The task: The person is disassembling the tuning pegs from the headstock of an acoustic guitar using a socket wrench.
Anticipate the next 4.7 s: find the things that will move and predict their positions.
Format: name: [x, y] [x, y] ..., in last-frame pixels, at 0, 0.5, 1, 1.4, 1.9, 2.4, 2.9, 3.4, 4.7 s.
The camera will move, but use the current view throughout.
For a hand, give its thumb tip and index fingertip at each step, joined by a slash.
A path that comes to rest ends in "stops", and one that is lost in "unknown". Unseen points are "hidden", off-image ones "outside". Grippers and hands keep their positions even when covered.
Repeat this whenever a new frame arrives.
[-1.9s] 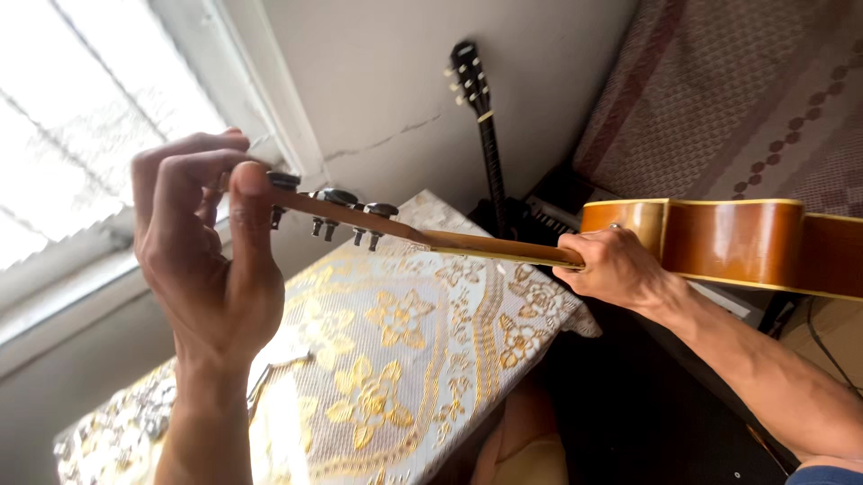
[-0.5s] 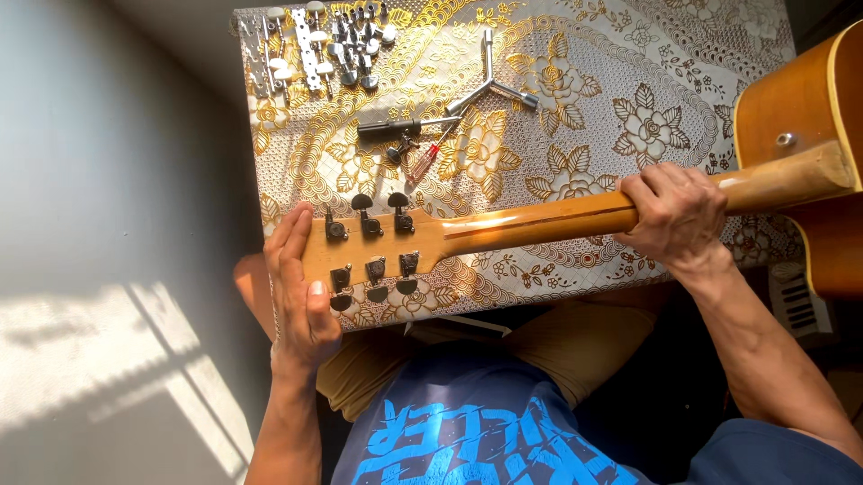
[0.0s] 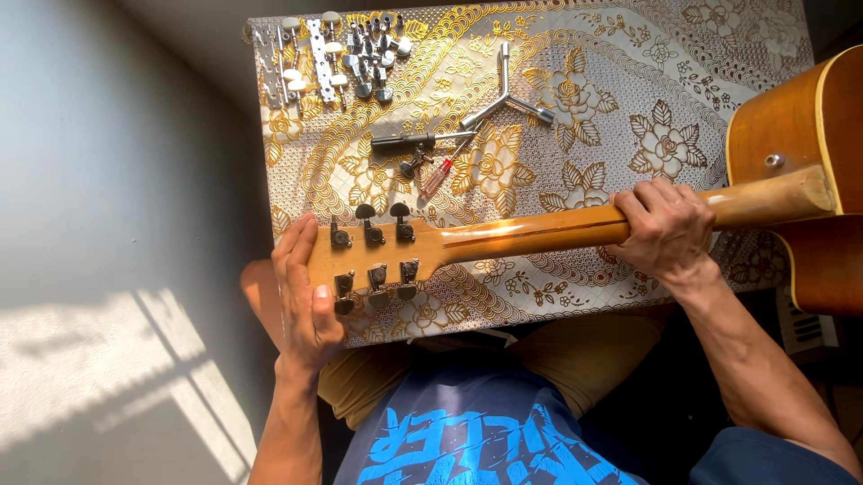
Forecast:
acoustic guitar: [731, 206] [725, 203] [721, 202] [735, 203] [730, 199] [723, 194] [729, 186] [755, 182] [713, 208]
small red-handled screwdriver: [446, 166] [446, 166] [446, 166] [446, 166] [446, 166] [446, 166] [446, 166] [446, 166] [482, 165]
left hand: [317, 287]/[312, 225] [328, 283]/[323, 225] [331, 281]/[317, 226] [341, 271]/[326, 207] [328, 255]/[300, 198] [335, 232]/[322, 198] [359, 226]/[345, 192] [369, 225]/[348, 186] [361, 232]/[342, 195]
right hand: [604, 199]/[622, 206] [583, 217]/[618, 208] [599, 207]/[617, 207] [601, 226]/[614, 202] [592, 240]/[607, 192] [594, 232]/[606, 186] [606, 228]/[614, 181] [614, 204]/[621, 183] [488, 130]/[488, 114]

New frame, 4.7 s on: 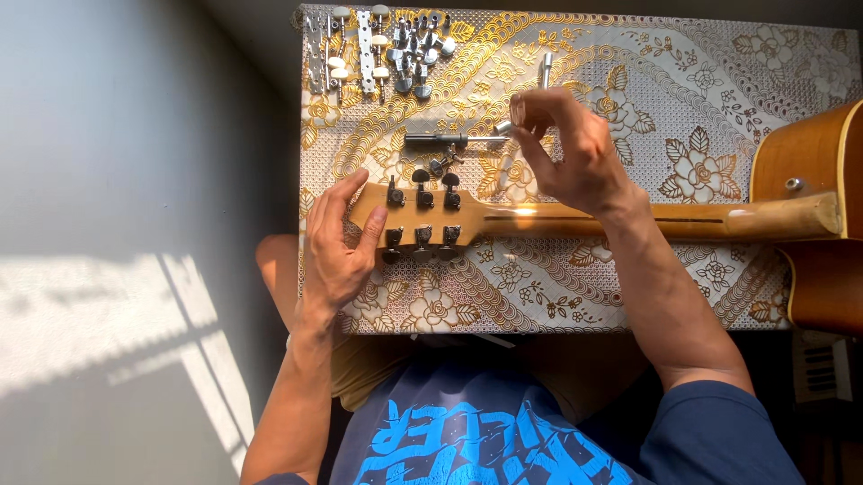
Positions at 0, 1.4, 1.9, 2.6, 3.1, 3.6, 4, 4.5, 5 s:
acoustic guitar: [739, 222] [760, 226] [780, 238] [817, 239] outside outside [753, 261] [712, 232] [704, 227]
small red-handled screwdriver: [508, 159] [514, 170] [534, 171] stops
left hand: [382, 212]/[367, 175] [403, 213]/[403, 174] [354, 229]/[415, 198] [385, 254]/[460, 239] [400, 317]/[427, 268] [348, 190]/[373, 196] [372, 201]/[384, 201] [378, 184]/[389, 186] [369, 176]/[381, 178]
right hand: [517, 125]/[521, 108] [516, 180]/[514, 158] [605, 252]/[619, 206] [661, 220]/[682, 210] [843, 282]/[808, 276] [836, 281]/outside [732, 265]/[735, 243] [707, 250]/[697, 236] [696, 245]/[705, 220]

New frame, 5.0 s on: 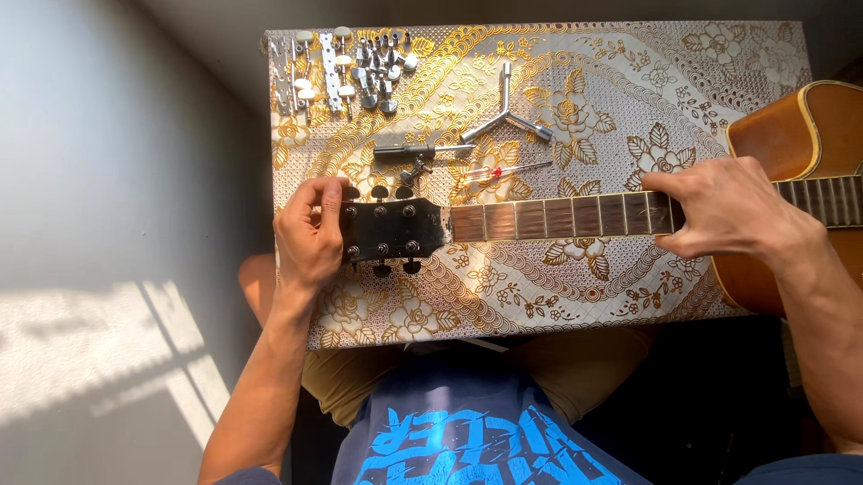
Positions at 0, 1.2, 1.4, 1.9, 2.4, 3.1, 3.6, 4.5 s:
acoustic guitar: [661, 213] [775, 208] [773, 210] [745, 209] [742, 205] [713, 199] [683, 203] [692, 197]
Y-shaped metal socket wrench: [506, 113] [508, 106] [521, 94] [558, 146] [576, 441] [472, 181] [438, 182] [402, 189]
left hand: [337, 185]/[350, 187] [369, 221]/[367, 210] [347, 212]/[355, 208] [359, 212]/[360, 212] [367, 208]/[371, 208] [398, 205]/[398, 203] [437, 230]/[434, 208] [425, 206]/[427, 204]
right hand: [662, 232]/[668, 207] [530, 119]/[539, 115] [554, 96]/[560, 102] [557, 156]/[550, 167] outside [453, 192]/[441, 173] [439, 186]/[403, 169] [468, 197]/[453, 193]

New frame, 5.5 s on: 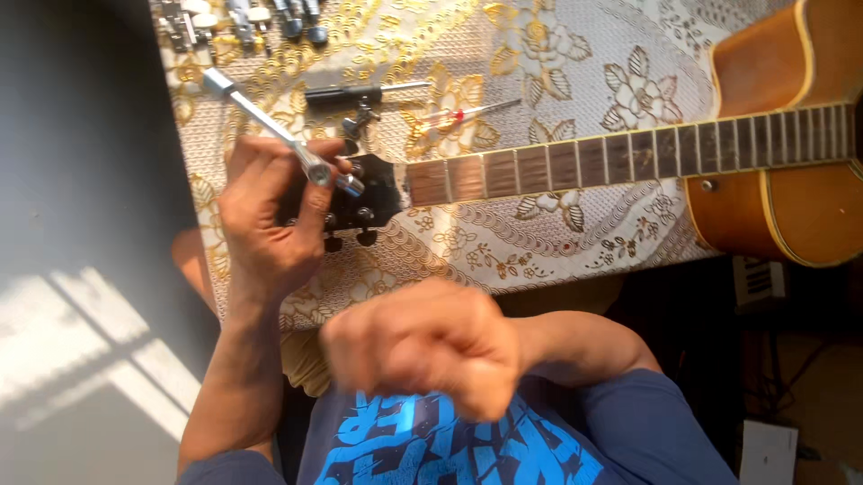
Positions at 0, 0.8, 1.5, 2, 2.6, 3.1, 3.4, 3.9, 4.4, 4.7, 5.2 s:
acoustic guitar: [688, 150] [666, 142] [670, 146] [671, 152] [665, 156] [660, 157] [662, 156] [663, 155] [657, 156] [656, 151] [703, 140]
Y-shaped metal socket wrench: [307, 160] [308, 150] [326, 171] [310, 167] [298, 157] [301, 167] [311, 173] [277, 179] [284, 180] [292, 188] [297, 203]
left hand: [328, 169]/[341, 150] [311, 163]/[335, 159] [335, 180]/[343, 169] [327, 181]/[342, 160] [323, 179]/[333, 162] [324, 180]/[333, 166] [321, 180]/[332, 174] [319, 184]/[313, 188] [308, 181]/[321, 200] [314, 190]/[320, 193] [318, 183]/[333, 194]
right hand: [401, 363]/[409, 390] [315, 101]/[283, 54] [334, 145]/[334, 149] [349, 152]/[298, 166] [336, 119]/[289, 147] [302, 151]/[300, 158] [317, 175]/[337, 175] [327, 171]/[347, 171] [338, 180]/[343, 183] [342, 183]/[348, 190] [343, 177]/[358, 184]

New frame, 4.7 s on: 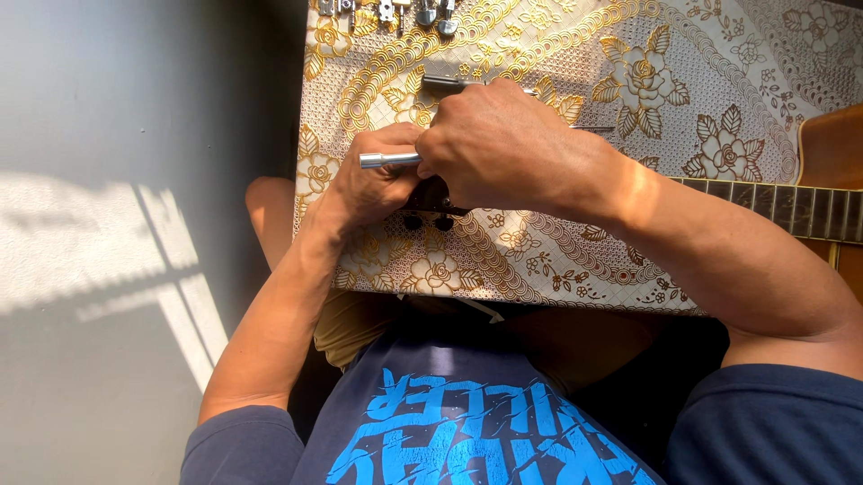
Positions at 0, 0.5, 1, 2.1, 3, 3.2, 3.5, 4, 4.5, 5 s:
acoustic guitar: [766, 205] [821, 203] [788, 204] [720, 202] [703, 189] [703, 187] [748, 136] [801, 179] [765, 210] [789, 208]
Y-shaped metal socket wrench: [410, 159] [414, 172] [386, 158] [413, 164] [412, 161] [416, 169] [417, 174] [439, 187] [441, 154] [436, 155]
left hand: [424, 166]/[428, 171] [432, 160]/[443, 174] [422, 167]/[416, 184] [435, 161]/[445, 169] [430, 156]/[439, 174] [431, 158]/[440, 178] [435, 165]/[441, 159] [428, 159]/[438, 159] [450, 167]/[453, 157] [458, 167]/[444, 163]
right hand: [460, 165]/[461, 173] [466, 159]/[479, 168] [434, 162]/[438, 168] [471, 176]/[454, 164] [470, 176]/[440, 159] [472, 173]/[445, 163] [453, 136]/[459, 157] [436, 149]/[355, 157] [449, 180]/[447, 151] [433, 155]/[443, 155]

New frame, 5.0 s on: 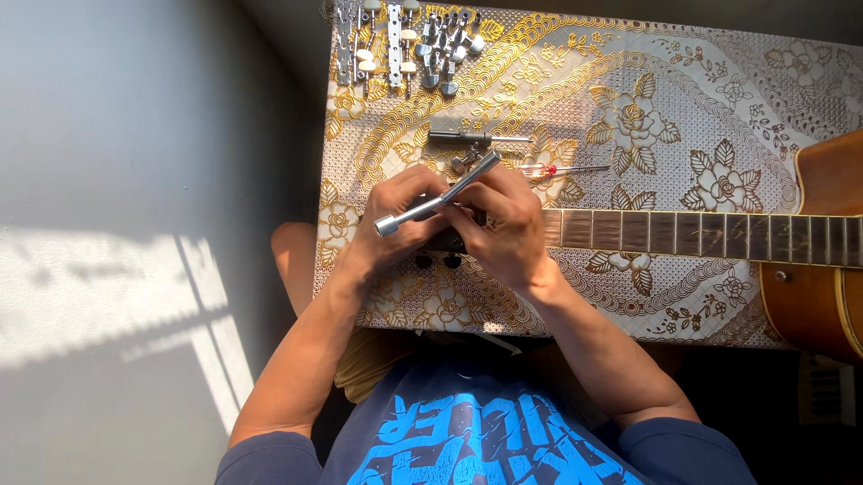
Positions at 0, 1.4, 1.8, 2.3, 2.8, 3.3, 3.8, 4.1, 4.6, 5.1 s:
acoustic guitar: [766, 237] [785, 230] [808, 217] [791, 210] [801, 209] [788, 205] [790, 204] [789, 205] [790, 210] [795, 210]
Y-shaped metal socket wrench: [441, 201] [453, 196] [450, 195] [443, 198] [444, 180] stops
left hand: [461, 210]/[449, 207] [466, 208]/[443, 210] [456, 201]/[454, 198] [459, 203]/[441, 205] [463, 188]/[446, 187] [459, 187]/[447, 187] [465, 185]/[446, 188] [461, 187]/[453, 187] [456, 189]/[452, 187] [458, 188]/[452, 179]
right hand: [438, 201]/[447, 201] [444, 207]/[458, 198] [444, 205]/[457, 207] [446, 201]/[452, 202] [448, 187]/[454, 187] stops

